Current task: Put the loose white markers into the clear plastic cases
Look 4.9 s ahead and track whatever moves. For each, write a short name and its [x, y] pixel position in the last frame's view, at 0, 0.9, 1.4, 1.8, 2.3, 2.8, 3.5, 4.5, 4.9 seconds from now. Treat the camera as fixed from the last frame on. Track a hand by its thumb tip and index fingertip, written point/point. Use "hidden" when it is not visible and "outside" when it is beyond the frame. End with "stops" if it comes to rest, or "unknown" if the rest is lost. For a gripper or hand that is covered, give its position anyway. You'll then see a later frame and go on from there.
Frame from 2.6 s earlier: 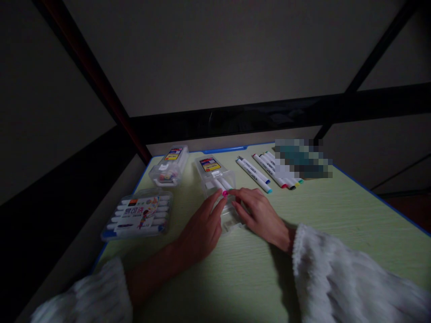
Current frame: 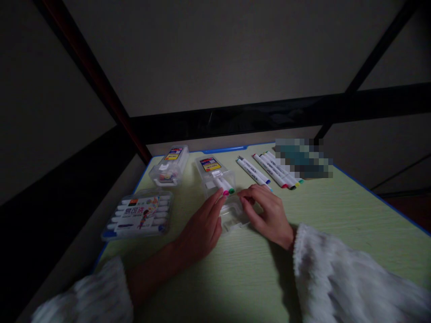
white marker with light blue ends: [254, 175] [253, 176] [253, 176] [251, 168] [233, 172] [221, 193] [212, 213] [210, 221] [213, 210]
left hand: [217, 218]/[230, 197] [216, 221]/[230, 213] [215, 224]/[228, 221] [215, 225]/[228, 223] [208, 218]/[216, 211] [204, 207]/[202, 197] [212, 219]/[212, 203] [214, 223]/[221, 214] [204, 215]/[202, 206]
right hand: [243, 199]/[236, 202] [261, 185]/[265, 185] [261, 186]/[266, 188] [257, 181]/[261, 186] [249, 193]/[251, 196] [244, 204]/[245, 205] [240, 213]/[239, 211] [237, 213]/[234, 210] [240, 207]/[239, 205]

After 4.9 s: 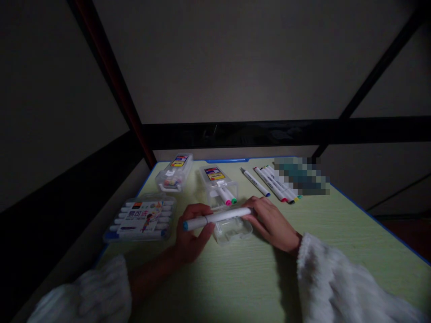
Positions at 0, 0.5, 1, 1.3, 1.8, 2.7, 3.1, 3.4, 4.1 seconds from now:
white marker with light blue ends: [220, 217] [227, 205] [235, 204] [237, 207] [243, 204] [240, 202] [240, 200] [241, 198] [244, 193]
left hand: [211, 221]/[209, 213] [202, 209]/[201, 208] [214, 216]/[213, 216] [221, 223]/[219, 221] [223, 224]/[229, 210] [217, 217]/[228, 206] [212, 216]/[217, 202] [211, 214]/[213, 203] [214, 217]/[219, 214]
right hand: [244, 216]/[242, 214] [251, 203]/[251, 200] [257, 194]/[255, 191] [259, 192]/[256, 191] [264, 187]/[261, 187] [262, 188]/[255, 188] [263, 187]/[258, 190] stops

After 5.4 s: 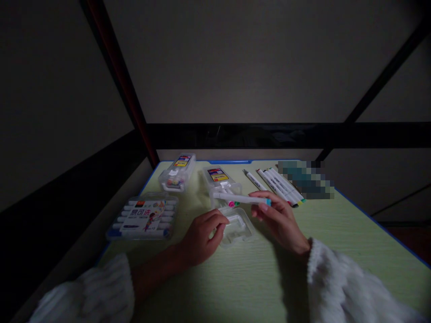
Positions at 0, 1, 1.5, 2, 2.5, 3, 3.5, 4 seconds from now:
right hand: [257, 204]/[251, 198] [254, 211]/[243, 202] [251, 212]/[240, 203] stops

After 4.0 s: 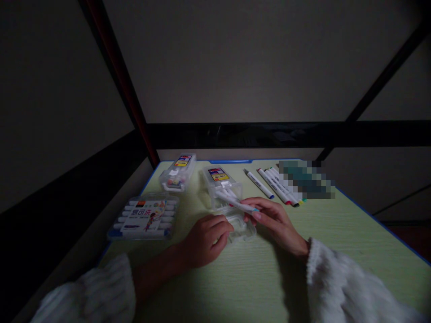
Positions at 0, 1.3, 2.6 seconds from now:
white marker with light blue ends: [235, 203] [234, 204] [219, 197]
left hand: [228, 231]/[233, 238] [229, 232]/[234, 238] [219, 222]/[228, 220]
right hand: [251, 214]/[241, 205] [248, 215]/[239, 207] [242, 215]/[240, 218]

